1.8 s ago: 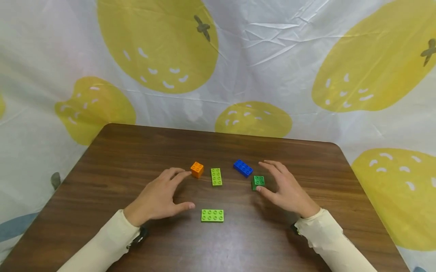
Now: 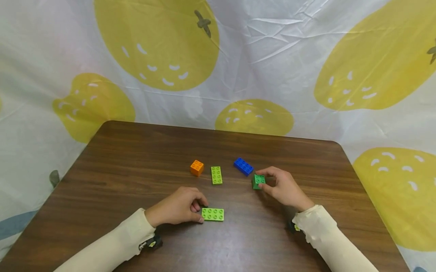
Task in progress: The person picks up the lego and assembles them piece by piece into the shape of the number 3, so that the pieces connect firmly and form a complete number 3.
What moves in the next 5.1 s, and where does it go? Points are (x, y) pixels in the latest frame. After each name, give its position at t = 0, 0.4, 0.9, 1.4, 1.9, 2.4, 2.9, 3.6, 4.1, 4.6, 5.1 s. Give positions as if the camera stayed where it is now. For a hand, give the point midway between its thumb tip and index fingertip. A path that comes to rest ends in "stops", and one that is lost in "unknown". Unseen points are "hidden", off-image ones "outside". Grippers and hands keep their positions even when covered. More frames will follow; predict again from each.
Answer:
green 2x2 lego brick: (259, 181) (259, 182) (255, 182) (251, 184) (243, 189) (236, 194) (230, 198) (225, 204) (223, 206) stops
right hand: (257, 178) (258, 178) (255, 178) (250, 180) (242, 185) (236, 189) (230, 194) (225, 201) (223, 203) stops

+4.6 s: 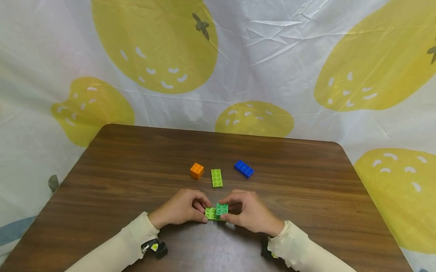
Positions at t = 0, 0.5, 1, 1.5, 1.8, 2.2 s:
right hand: (222, 207) (222, 208) (222, 208) (223, 208) (222, 205) (226, 193)

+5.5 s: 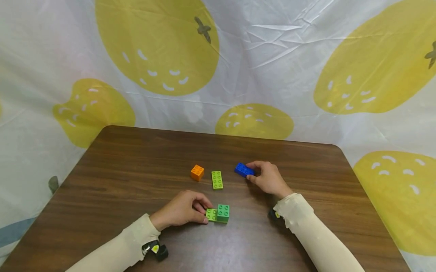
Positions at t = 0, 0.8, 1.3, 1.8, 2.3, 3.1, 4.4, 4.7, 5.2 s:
blue 2x4 lego brick: (245, 171) (245, 171) (245, 172) (245, 173) (243, 174) (237, 179) (227, 196) (224, 200) (222, 204)
right hand: (248, 169) (248, 170) (249, 171) (248, 172) (247, 173) (242, 179) (232, 194) (229, 197) (228, 201)

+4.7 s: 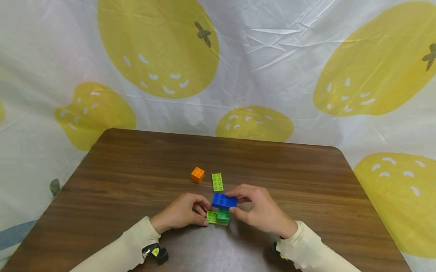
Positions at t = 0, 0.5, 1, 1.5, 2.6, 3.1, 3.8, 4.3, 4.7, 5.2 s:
blue 2x4 lego brick: (225, 202) (223, 206) (220, 208) (219, 210) stops
right hand: (229, 199) (228, 203) (226, 206) (225, 207) (225, 207) (224, 207) (223, 208) (224, 208) (223, 208) (223, 204)

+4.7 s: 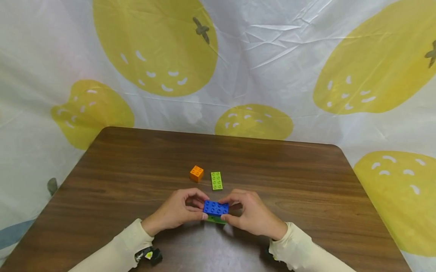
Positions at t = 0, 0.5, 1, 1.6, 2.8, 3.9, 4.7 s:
right hand: (222, 207) (222, 203) (224, 197) (220, 184) (209, 169) (202, 169) (202, 168)

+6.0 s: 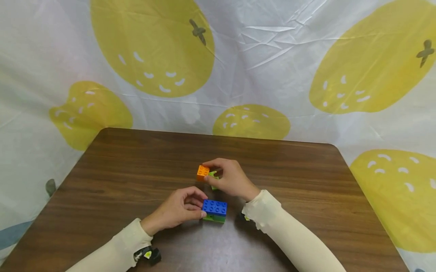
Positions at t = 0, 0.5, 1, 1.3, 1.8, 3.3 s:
orange 2x2 lego brick: (203, 173) (206, 174) (210, 176) (212, 178) (217, 182) (226, 197)
right hand: (207, 170) (210, 171) (214, 173) (216, 175) (219, 179) (227, 192)

